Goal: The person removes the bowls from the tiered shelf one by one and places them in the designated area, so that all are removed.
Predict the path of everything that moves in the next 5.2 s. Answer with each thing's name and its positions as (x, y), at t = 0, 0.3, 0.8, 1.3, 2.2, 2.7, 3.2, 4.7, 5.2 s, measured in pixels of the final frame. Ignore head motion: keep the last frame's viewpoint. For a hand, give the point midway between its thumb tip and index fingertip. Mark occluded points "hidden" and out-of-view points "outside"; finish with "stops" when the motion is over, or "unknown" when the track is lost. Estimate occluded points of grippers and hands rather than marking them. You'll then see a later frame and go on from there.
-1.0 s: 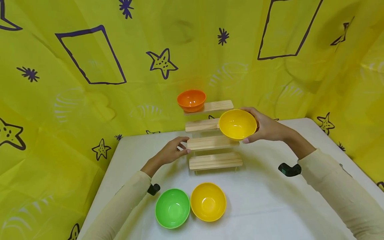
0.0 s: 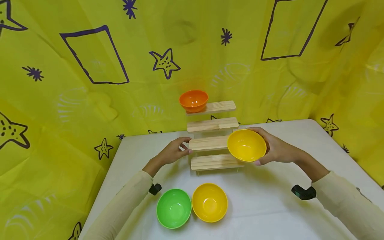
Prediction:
yellow plastic bowl: (247, 146) (247, 152) (248, 158) (250, 166) (250, 178) (251, 183) (249, 189) (247, 196) (246, 196)
right hand: (253, 147) (253, 152) (255, 159) (256, 166) (257, 177) (258, 182) (255, 189) (254, 196) (254, 195)

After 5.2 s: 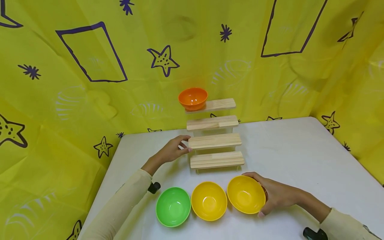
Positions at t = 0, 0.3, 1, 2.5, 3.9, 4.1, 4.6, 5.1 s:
right hand: (253, 194) (254, 193) (260, 167) (215, 101) (198, 96) stops

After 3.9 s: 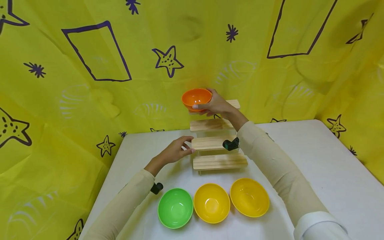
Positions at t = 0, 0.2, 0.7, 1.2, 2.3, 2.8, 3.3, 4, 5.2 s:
orange plastic bowl: (197, 99) (197, 99) (197, 99) (196, 100) (205, 101) (211, 104) (220, 108) (228, 118) (246, 134)
right hand: (202, 97) (202, 96) (202, 96) (201, 97) (211, 99) (217, 102) (226, 107) (235, 117) (253, 133)

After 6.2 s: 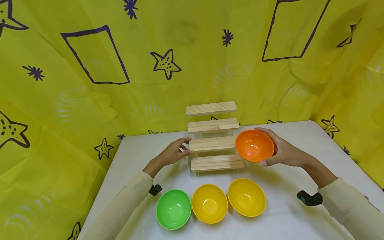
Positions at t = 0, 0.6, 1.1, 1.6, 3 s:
orange plastic bowl: (254, 146) (265, 156) (274, 166) (280, 179) (285, 191)
right hand: (261, 146) (271, 156) (281, 166) (287, 178) (292, 191)

